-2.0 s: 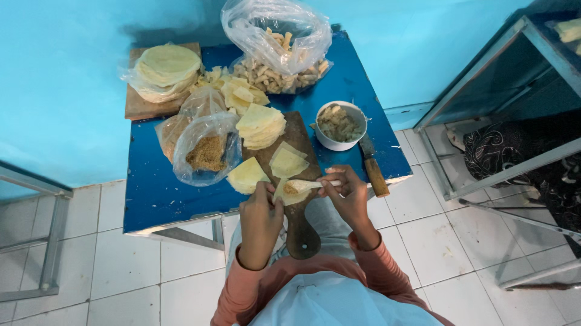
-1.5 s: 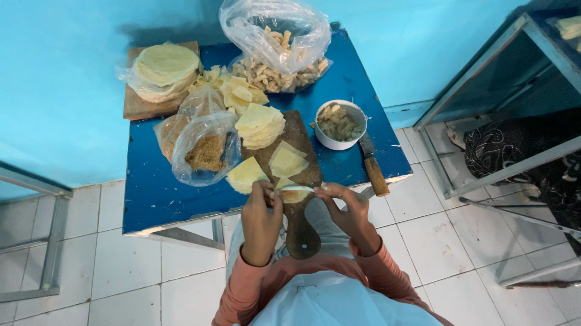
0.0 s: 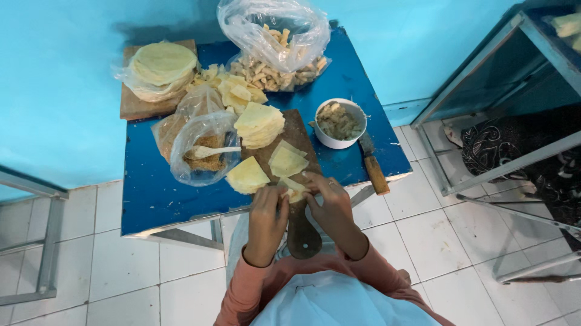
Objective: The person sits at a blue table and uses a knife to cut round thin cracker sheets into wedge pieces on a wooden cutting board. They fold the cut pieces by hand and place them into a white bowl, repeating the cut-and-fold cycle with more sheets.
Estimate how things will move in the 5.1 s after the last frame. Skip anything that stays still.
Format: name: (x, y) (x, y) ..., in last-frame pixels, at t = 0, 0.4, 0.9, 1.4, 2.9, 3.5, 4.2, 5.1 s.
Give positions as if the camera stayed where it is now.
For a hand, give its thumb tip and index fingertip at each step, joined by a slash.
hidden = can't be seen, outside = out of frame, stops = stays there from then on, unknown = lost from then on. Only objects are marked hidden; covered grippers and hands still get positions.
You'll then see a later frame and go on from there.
thin yellow wedge sheet: (292, 189) (290, 188) (287, 188) (286, 186) (280, 181) (272, 173) (286, 179) (305, 127)
left hand: (286, 198)/(284, 191) (285, 199)/(286, 193) (285, 200)/(285, 193) (284, 199)/(285, 192) (278, 186)/(277, 182) (267, 178)/(265, 168) (281, 178)/(264, 164) (245, 180)/(232, 168)
right hand: (307, 196)/(306, 175) (300, 192)/(304, 171) (292, 202)/(292, 182) (295, 201)/(293, 182) (288, 186)/(281, 171) (286, 179)/(276, 160) (288, 175)/(280, 146) (314, 123)/(296, 88)

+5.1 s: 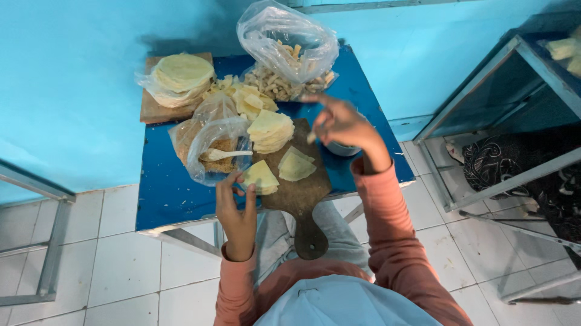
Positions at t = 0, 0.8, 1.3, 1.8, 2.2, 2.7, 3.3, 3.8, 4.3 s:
white plastic spoon: (223, 154) (227, 155) (227, 156) (238, 150) (303, 153) (324, 172) (311, 188) (307, 190) (230, 158)
thin yellow wedge sheet: (296, 166) (296, 166) (296, 166) (296, 166) (296, 166) (297, 164) (300, 188) (298, 188) (297, 192)
left hand: (253, 184)/(242, 173) (227, 191)/(220, 183) (227, 191)/(220, 184) (228, 192)/(222, 186) (288, 179)/(275, 170) (288, 175)/(284, 164) (281, 192)/(277, 183) (281, 193)/(274, 183) (285, 199)/(286, 193)
right hand: (321, 133)/(304, 100) (242, 159)/(231, 138) (241, 151)/(230, 139) (256, 145)/(251, 130) (325, 154)/(329, 139) (345, 175)/(349, 161) (330, 193)/(336, 180) (333, 198)/(335, 193) (280, 163)/(275, 138)

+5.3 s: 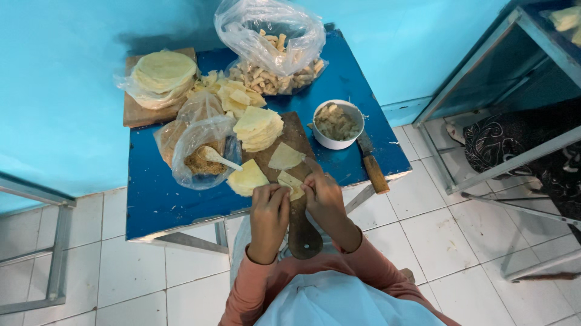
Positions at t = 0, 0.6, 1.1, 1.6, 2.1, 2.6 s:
right hand: (303, 186)/(306, 162) (295, 188)/(300, 170) (293, 200)/(291, 172) (296, 198)/(290, 173) (294, 185)/(288, 166) (293, 189)/(284, 164)

